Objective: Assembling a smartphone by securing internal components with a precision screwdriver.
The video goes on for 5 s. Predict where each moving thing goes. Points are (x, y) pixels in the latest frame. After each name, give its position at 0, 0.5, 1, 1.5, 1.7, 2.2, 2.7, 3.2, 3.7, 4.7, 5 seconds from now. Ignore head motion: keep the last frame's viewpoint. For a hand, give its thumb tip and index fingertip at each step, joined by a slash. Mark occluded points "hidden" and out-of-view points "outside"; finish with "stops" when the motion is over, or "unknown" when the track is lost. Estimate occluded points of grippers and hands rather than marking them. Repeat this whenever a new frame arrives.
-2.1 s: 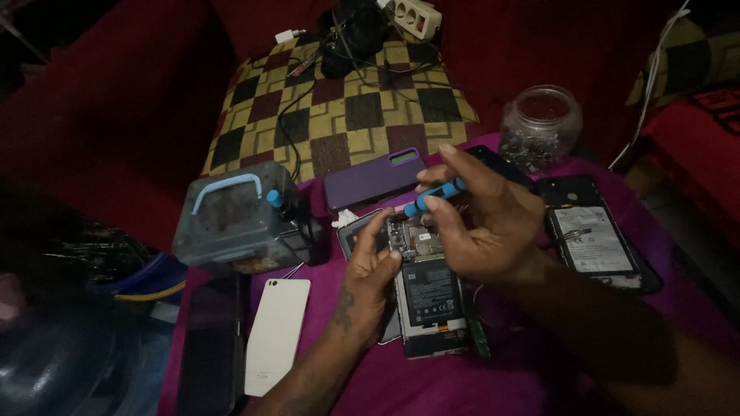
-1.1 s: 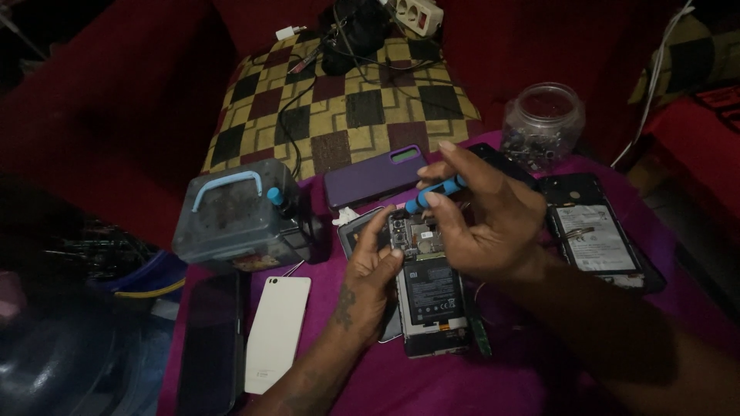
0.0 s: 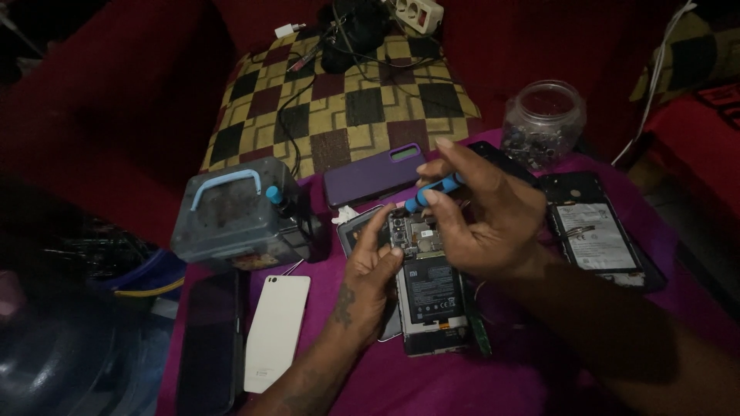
blue precision screwdriver: (431, 193) (430, 193) (420, 197) (414, 203) (403, 210) (408, 207) (407, 209) (405, 211) (403, 213) (409, 213) (413, 212)
right hand: (428, 188)/(450, 144) (427, 190)/(446, 145) (420, 197)/(432, 161) (412, 207)/(423, 173) (407, 212)/(405, 193) (418, 208)/(408, 178) (414, 222)/(393, 204) (404, 221)/(393, 202) (416, 215)/(398, 191) (415, 219)/(403, 181) (416, 219)/(406, 175)

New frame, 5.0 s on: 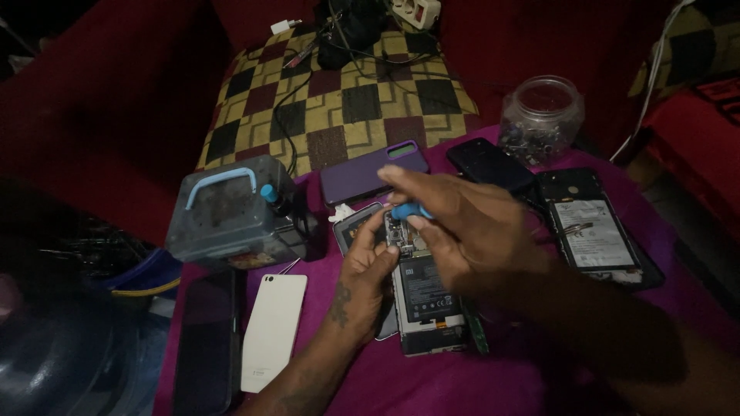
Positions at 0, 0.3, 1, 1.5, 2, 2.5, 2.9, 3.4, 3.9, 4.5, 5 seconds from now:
blue precision screwdriver: (408, 210) (412, 211) (408, 208) (412, 205) (435, 191) (455, 158) (455, 155) (442, 168) (426, 185) (422, 195) (420, 198)
left hand: (396, 252)/(392, 208) (398, 252)/(393, 208) (398, 251)/(394, 208) (398, 252)/(389, 208) (398, 251)/(390, 206) (396, 251)/(388, 204) (396, 250)/(388, 204) (392, 252)/(387, 207) (376, 244)/(379, 225) stops
right hand: (412, 218)/(401, 174) (412, 217)/(409, 171) (412, 211)/(404, 168) (418, 210)/(411, 163) (434, 184)/(456, 130) (461, 151)/(485, 70) (460, 148)/(486, 68) (444, 162)/(472, 85) (426, 179)/(450, 112) (421, 189)/(444, 132) (420, 192)/(440, 137)

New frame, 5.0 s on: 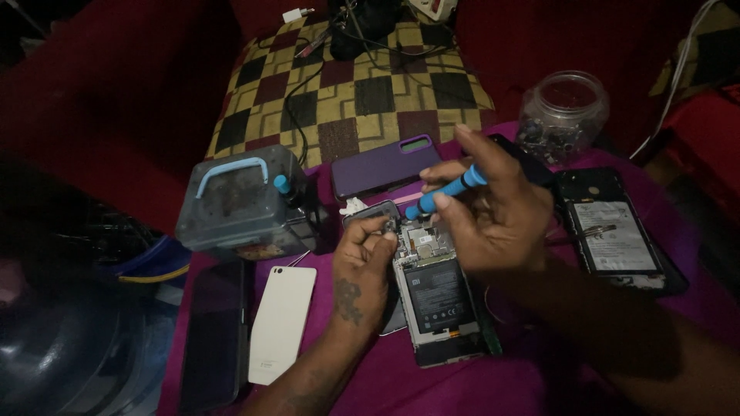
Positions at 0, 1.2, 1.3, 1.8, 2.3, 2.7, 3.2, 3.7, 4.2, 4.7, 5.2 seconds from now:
blue precision screwdriver: (441, 194) (433, 203) (433, 203) (432, 202) (434, 195) (445, 174) (435, 196) (446, 168) (449, 167) (436, 169) (440, 166)
right hand: (439, 187)/(466, 131) (428, 200)/(447, 149) (429, 201)/(447, 150) (429, 198)/(445, 149) (434, 189)/(454, 136) (446, 166)/(474, 96) (435, 189)/(449, 142) (447, 162)/(463, 105) (449, 158)/(467, 99) (430, 160)/(447, 116) (436, 140)/(458, 111)

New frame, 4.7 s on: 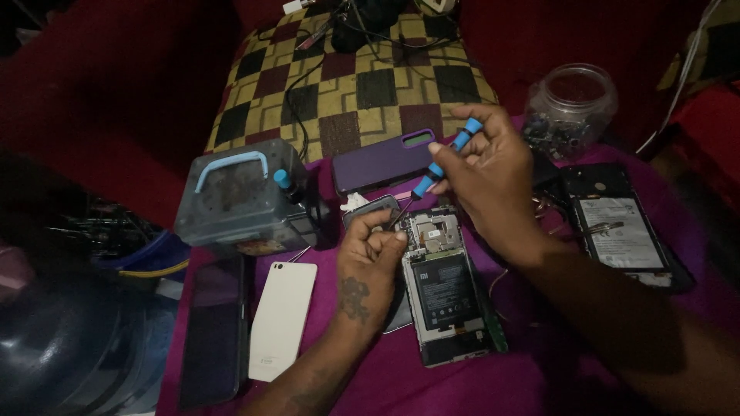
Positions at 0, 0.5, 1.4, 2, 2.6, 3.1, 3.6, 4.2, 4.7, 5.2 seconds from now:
blue precision screwdriver: (442, 164) (445, 161) (480, 164) (495, 166) (489, 204) (487, 209) (459, 226) (453, 219) (449, 218) (429, 227)
right hand: (436, 154)/(454, 109) (442, 134)/(464, 105) (480, 151)/(519, 87) (496, 162)/(545, 85) (489, 210)/(543, 141) (486, 215)/(553, 144) (459, 234)/(448, 204) (450, 227)/(492, 179) (449, 226)/(483, 176) (424, 224)/(434, 203)

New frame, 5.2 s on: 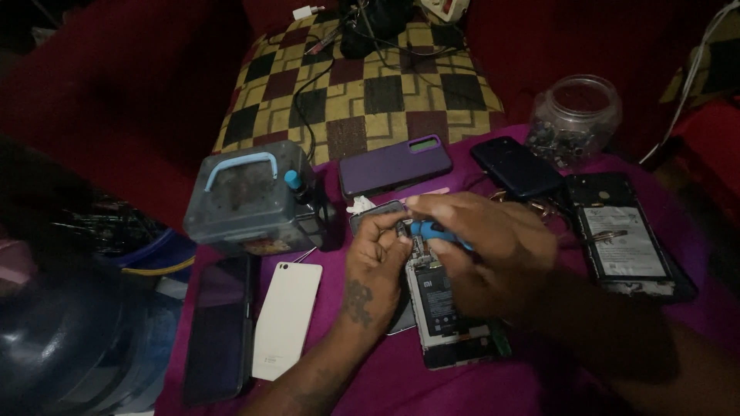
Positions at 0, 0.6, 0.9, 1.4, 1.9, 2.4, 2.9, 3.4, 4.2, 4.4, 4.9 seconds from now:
blue precision screwdriver: (437, 233) (416, 233) (419, 232) (424, 231) (427, 236) (445, 217) (452, 213) (471, 194) (476, 178) (480, 178) (466, 187)
left hand: (408, 243)/(408, 217) (407, 242)/(406, 218) (409, 239)/(408, 217) (407, 241)/(408, 218) (408, 241)/(407, 218) (408, 242)/(406, 218) (407, 242)/(407, 217) (408, 245)/(407, 217) (404, 239)/(411, 236) (403, 237)/(411, 235) (411, 242)/(422, 230)
right hand: (432, 230)/(442, 210) (427, 230)/(420, 220) (429, 236)/(417, 235) (432, 246)/(424, 213) (430, 239)/(423, 220) (449, 222)/(450, 178) (454, 214)/(461, 175) (478, 195)/(492, 132) (481, 174)/(497, 103) (484, 171)/(503, 100) (466, 184)/(481, 112)

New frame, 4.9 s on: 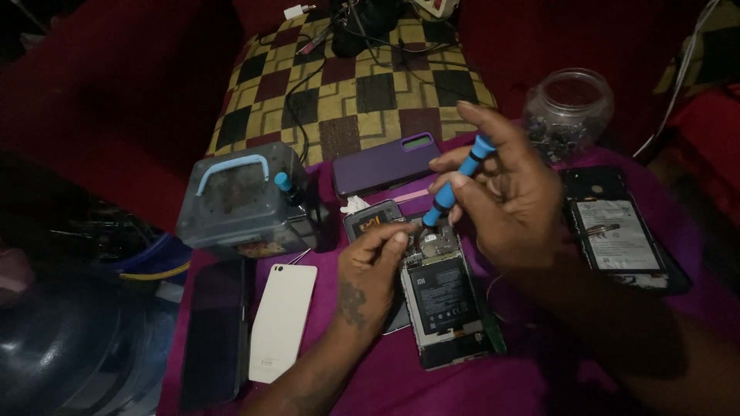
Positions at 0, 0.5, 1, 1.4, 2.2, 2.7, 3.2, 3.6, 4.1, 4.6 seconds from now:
blue precision screwdriver: (456, 185) (459, 183) (470, 182) (473, 205) (470, 248) (462, 251) (461, 242) (464, 244) stops
opened smartphone with black battery: (441, 291) (442, 291) (438, 286) (422, 272) (412, 261) (416, 262) (413, 247) (414, 250) (414, 252) (416, 257)
left hand: (404, 241)/(415, 228) (402, 240)/(415, 225) (395, 241)/(371, 187) (381, 232)/(356, 184) (382, 220)/(350, 168) (379, 217)/(351, 165) (412, 240)/(390, 192) (407, 239)/(396, 199) (406, 241)/(395, 201) (408, 235)/(399, 204)
right hand: (456, 181)/(469, 109) (460, 179)/(473, 105) (471, 164)/(478, 89) (465, 183)/(439, 162) (434, 233)/(435, 235) (430, 236)/(435, 240) (434, 224)/(431, 224) (434, 228)/(435, 229) (433, 229)/(436, 232) (437, 233)/(434, 233)

